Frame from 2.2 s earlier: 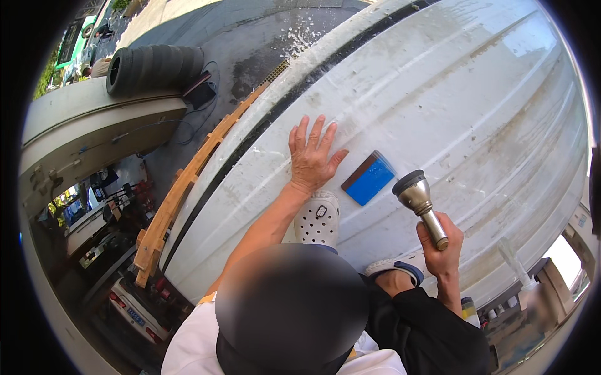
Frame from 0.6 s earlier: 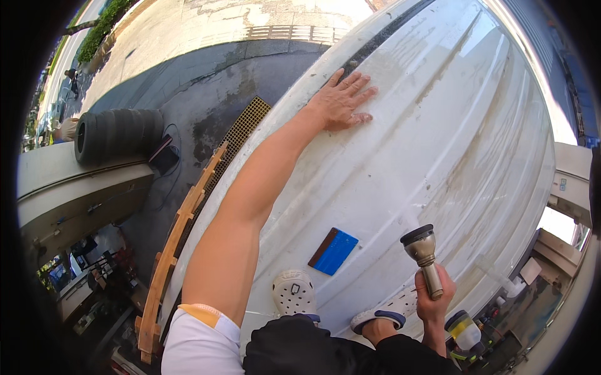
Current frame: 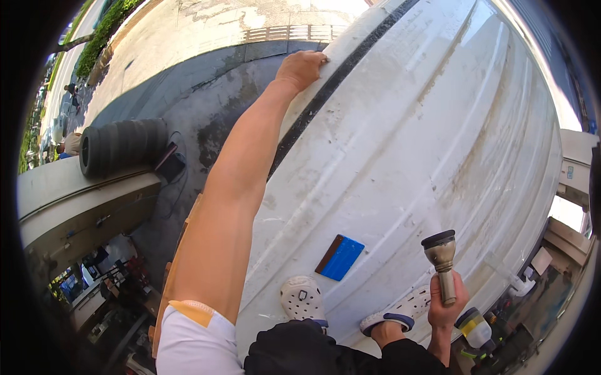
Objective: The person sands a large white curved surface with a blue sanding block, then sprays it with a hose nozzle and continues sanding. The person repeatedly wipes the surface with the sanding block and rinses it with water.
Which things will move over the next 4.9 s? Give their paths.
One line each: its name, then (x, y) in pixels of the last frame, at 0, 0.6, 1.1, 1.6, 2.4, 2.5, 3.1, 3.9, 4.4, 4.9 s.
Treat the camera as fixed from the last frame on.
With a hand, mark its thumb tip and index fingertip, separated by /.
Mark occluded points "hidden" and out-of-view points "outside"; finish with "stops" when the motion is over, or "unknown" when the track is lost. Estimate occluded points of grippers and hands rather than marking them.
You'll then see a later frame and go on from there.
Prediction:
metal hose spray nozzle: (442, 262) (442, 265) (436, 275) (437, 266) (435, 247) (435, 247) (414, 252) (382, 269) (386, 262) (406, 250)
left hand: (323, 63)/(324, 59) (334, 59)/(328, 54) (218, 60)/(205, 56) (260, 84)/(243, 72) (400, 174)/(394, 167) (396, 177)/(390, 162) (326, 195)/(312, 164) (243, 244)/(218, 233) (291, 187)/(261, 167) (278, 186)/(253, 168)
right hand: (434, 278)/(443, 271) (433, 281)/(442, 275) (430, 289)/(437, 285) (432, 280)/(436, 278) (429, 266)/(435, 258) (428, 266)/(434, 258) (410, 271)/(417, 263) (387, 286)/(389, 275) (388, 280)/(391, 272) (403, 269)/(409, 268)

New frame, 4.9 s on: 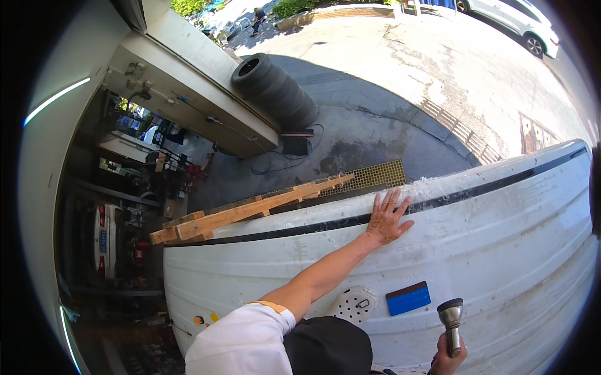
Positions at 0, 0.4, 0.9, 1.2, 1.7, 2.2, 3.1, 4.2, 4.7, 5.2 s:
metal hose spray nozzle: (452, 323) (445, 328) (449, 326) (459, 326) (468, 326) (471, 332) (473, 334) (464, 328) (445, 320) (454, 318)
left hand: (406, 223)/(403, 198) (342, 222)/(325, 207) (428, 203)/(413, 186) (447, 201)/(435, 180) (448, 232)/(456, 212) (437, 196)/(420, 181) (437, 184)/(435, 182) (424, 183)/(421, 180) (440, 203)/(435, 206) (438, 213)/(438, 216)
right hand: (441, 335)/(441, 340) (438, 338)/(439, 342) (440, 337)/(441, 342) (448, 338)/(450, 339) (453, 344)/(456, 337) (456, 347)/(459, 344) (458, 349)/(461, 347) (455, 338)/(455, 343) (438, 333)/(440, 333) (446, 332)/(445, 336)

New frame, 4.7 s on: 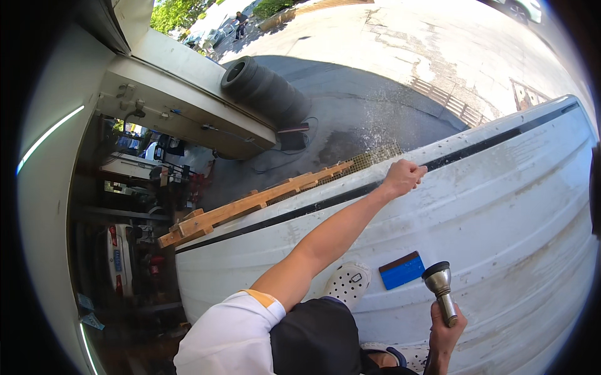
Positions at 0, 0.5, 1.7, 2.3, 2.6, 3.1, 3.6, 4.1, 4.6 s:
metal hose spray nozzle: (441, 290) (451, 287) (441, 293) (434, 293) (437, 290) (468, 286) (448, 294) (463, 298) (465, 307)
left hand: (422, 171)/(418, 175) (422, 181)/(422, 185) (412, 151)/(428, 162) (395, 158)/(419, 172) (414, 184)/(436, 201) (462, 233)/(461, 233) (417, 218)/(423, 191) (378, 173)/(374, 164) (381, 161)/(379, 158)
right hand: (434, 304)/(438, 305) (443, 302)/(444, 307) (434, 309)/(440, 304) (427, 310)/(435, 303) (429, 308)/(437, 302) (456, 300)/(458, 301) (439, 308)/(443, 307) (452, 309)/(452, 314) (451, 317)/(454, 320)

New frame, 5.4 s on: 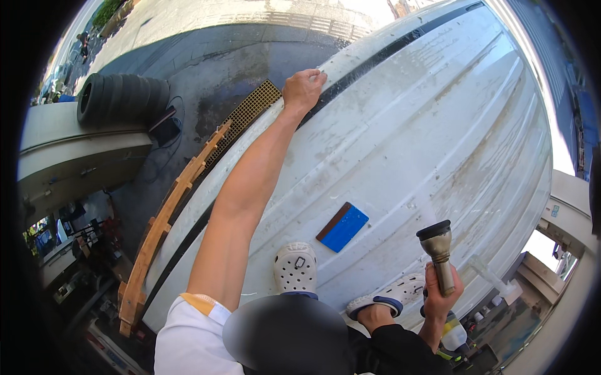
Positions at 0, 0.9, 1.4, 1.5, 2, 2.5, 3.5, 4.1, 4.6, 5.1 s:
metal hose spray nozzle: (439, 253) (441, 260) (436, 253) (435, 251) (437, 263) (467, 256) (486, 210) (451, 222) (448, 240) (438, 239)
left hand: (324, 75)/(316, 73) (259, 55)/(251, 58) (258, 49)/(253, 44) (282, 50)/(276, 37) (411, 220)/(425, 186) (439, 168)/(446, 141) (414, 190)/(407, 152) (423, 185)/(422, 161) (460, 182)/(456, 183) (456, 185)/(453, 178)
right hand: (427, 268)/(433, 262) (430, 275)/(436, 268) (427, 270)/(434, 264) (426, 268)/(433, 263) (427, 280)/(439, 276) (455, 268)/(463, 268) (478, 220)/(479, 225) (444, 236)/(446, 239) (441, 253)/(442, 256) (432, 253)/(435, 254)

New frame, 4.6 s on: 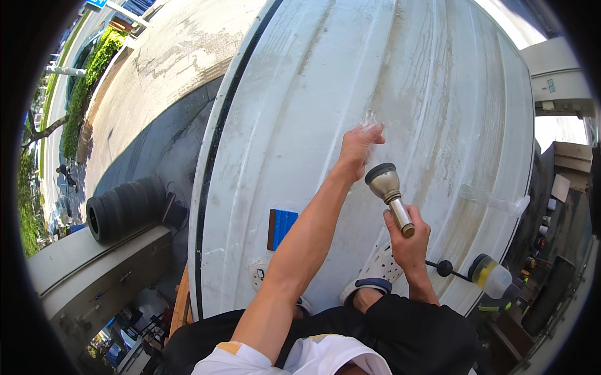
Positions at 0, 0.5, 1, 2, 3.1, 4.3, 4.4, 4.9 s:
metal hose spray nozzle: (391, 194) (375, 200) (376, 199) (396, 187) (382, 182) (368, 184) (368, 184) (356, 182)
pump sprayer bottle with yellow liquid: (491, 277) (491, 277) (491, 277) (491, 277) (491, 277) (493, 282) (493, 281) (494, 289)
left hand: (379, 126)/(380, 130) (370, 134)/(371, 127) (366, 129)/(368, 131) (375, 143)/(378, 148) (393, 171)/(383, 162) (371, 166)/(364, 157) (371, 166)/(364, 157) (360, 162)/(354, 155)
right hand: (387, 213)/(396, 214) (374, 218)/(384, 216) (374, 216)/(384, 214) (390, 205)/(395, 209) (371, 215)/(391, 188) (504, 297)/(501, 301) (504, 299)/(500, 302) (505, 304)/(499, 308)

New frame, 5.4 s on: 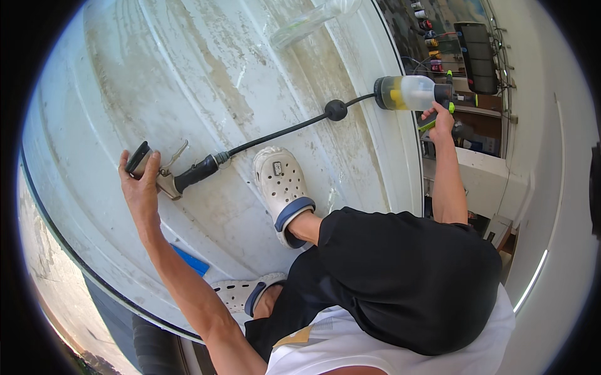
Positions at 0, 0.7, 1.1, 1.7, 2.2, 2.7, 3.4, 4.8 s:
metal hose spray nozzle: (161, 175) (160, 173) (160, 173) (160, 173) (160, 173) (159, 165) (210, 25) (161, 87)
blue sanding block with brown edge: (193, 261) (193, 261) (193, 261) (193, 261) (193, 261) (193, 261) (193, 261) (181, 258)
left hand: (155, 151)/(131, 152) (121, 209)/(101, 195) (131, 301)/(120, 292) (125, 282)/(114, 276) (162, 262)/(153, 256) (158, 262)/(150, 256) (176, 268)/(167, 259) (164, 286)/(152, 283)
right hand: (433, 101)/(432, 105) (442, 113)/(436, 116) (412, 131)/(417, 133) (313, 143)/(297, 114) (187, 170)/(182, 131) (194, 164)/(179, 139) (206, 46)/(227, 30) (194, 265)/(166, 242)

